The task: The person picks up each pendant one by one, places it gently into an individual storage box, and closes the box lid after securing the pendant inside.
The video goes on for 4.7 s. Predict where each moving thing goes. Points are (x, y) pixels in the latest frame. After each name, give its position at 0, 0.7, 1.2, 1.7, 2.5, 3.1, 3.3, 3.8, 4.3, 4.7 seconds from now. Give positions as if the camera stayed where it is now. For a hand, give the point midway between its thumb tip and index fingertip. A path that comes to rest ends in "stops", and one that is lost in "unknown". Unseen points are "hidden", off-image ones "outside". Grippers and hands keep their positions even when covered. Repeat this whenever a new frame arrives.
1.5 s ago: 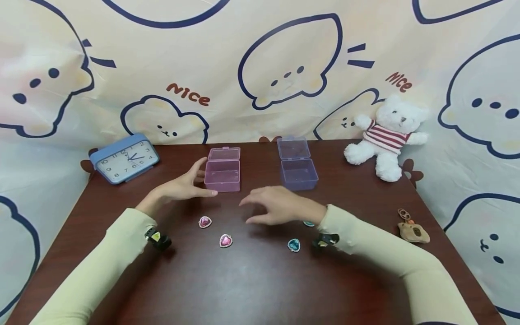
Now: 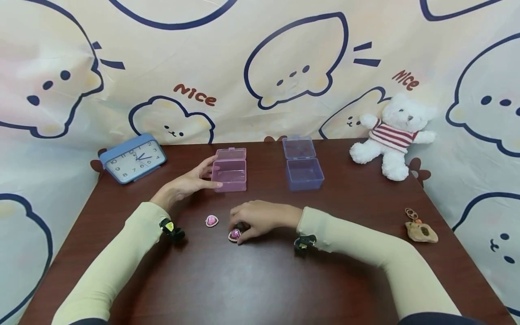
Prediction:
pink heart pendant: (235, 235) (233, 183) (229, 169) (228, 169) (223, 173) (222, 174) (222, 176) (221, 180) stops
right hand: (227, 239) (226, 186) (222, 172) (221, 173) (216, 176) (216, 177) (215, 177) (219, 173) (216, 204) (208, 221)

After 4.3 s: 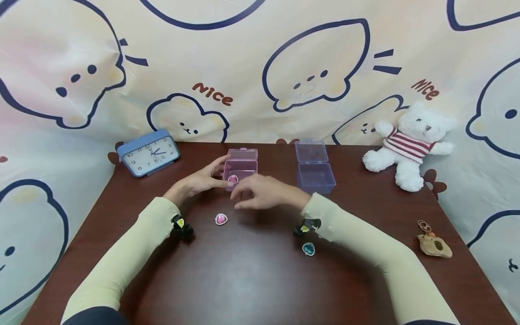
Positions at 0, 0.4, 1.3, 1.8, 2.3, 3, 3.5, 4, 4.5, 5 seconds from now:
pink heart pendant: (221, 218) (221, 218) (221, 219) (222, 219) (227, 212) (236, 182) (242, 168) (245, 168) (246, 173) (247, 179)
right hand: (228, 203) (218, 219) (212, 223) (215, 223) (220, 216) (228, 186) (235, 170) (237, 171) (238, 175) (239, 175)

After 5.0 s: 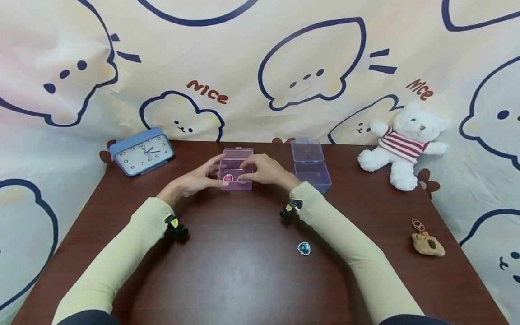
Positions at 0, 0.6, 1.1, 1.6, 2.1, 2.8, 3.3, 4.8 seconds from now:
blue heart pendant: (321, 225) (321, 225) (321, 225) (321, 225) (321, 225) (322, 225) (323, 224) (322, 169)
left hand: (220, 167) (221, 167) (248, 148) (291, 176) (300, 169) stops
right hand: (234, 175) (243, 170) (284, 179) (312, 215) (312, 226) (313, 228) (315, 227) (315, 172)

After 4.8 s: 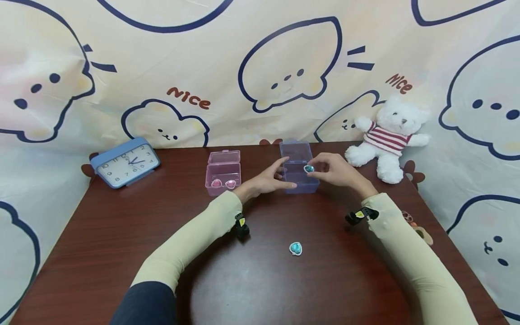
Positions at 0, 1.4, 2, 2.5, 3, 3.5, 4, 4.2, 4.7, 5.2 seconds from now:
blue heart pendant: (309, 168) (304, 178) stops
blue heart pendant: (296, 248) (296, 248) (296, 248) (296, 248) (295, 245) (297, 227) (302, 190) (303, 181) (303, 169) (298, 168)
right hand: (302, 171) (300, 173) (290, 230) (286, 253) (287, 250) (288, 231) (293, 195) (295, 186) (295, 173) (291, 172)

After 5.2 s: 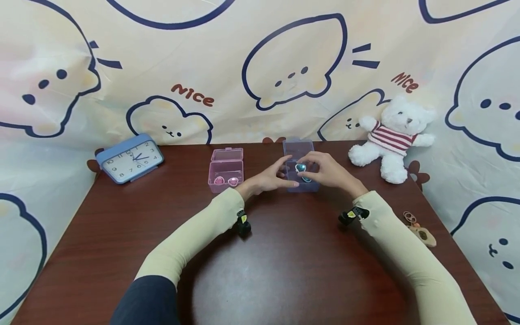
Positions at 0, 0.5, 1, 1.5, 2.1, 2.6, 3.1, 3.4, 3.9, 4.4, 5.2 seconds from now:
blue heart pendant: (301, 167) (298, 169) (296, 170) (293, 179) stops
right hand: (293, 170) (291, 172) (289, 173) (293, 167) (309, 149) (309, 149) (308, 146) (309, 144) (310, 148) (310, 155) (309, 168)

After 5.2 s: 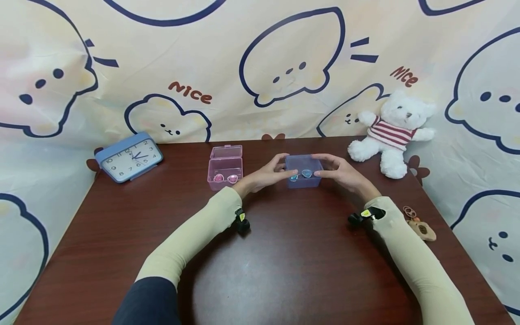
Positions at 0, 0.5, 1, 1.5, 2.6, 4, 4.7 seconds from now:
left hand: (287, 162) (287, 165) (283, 162) (235, 158) (210, 166) stops
right hand: (308, 165) (307, 167) (307, 168) (265, 147) (234, 150) (225, 140) (226, 163)

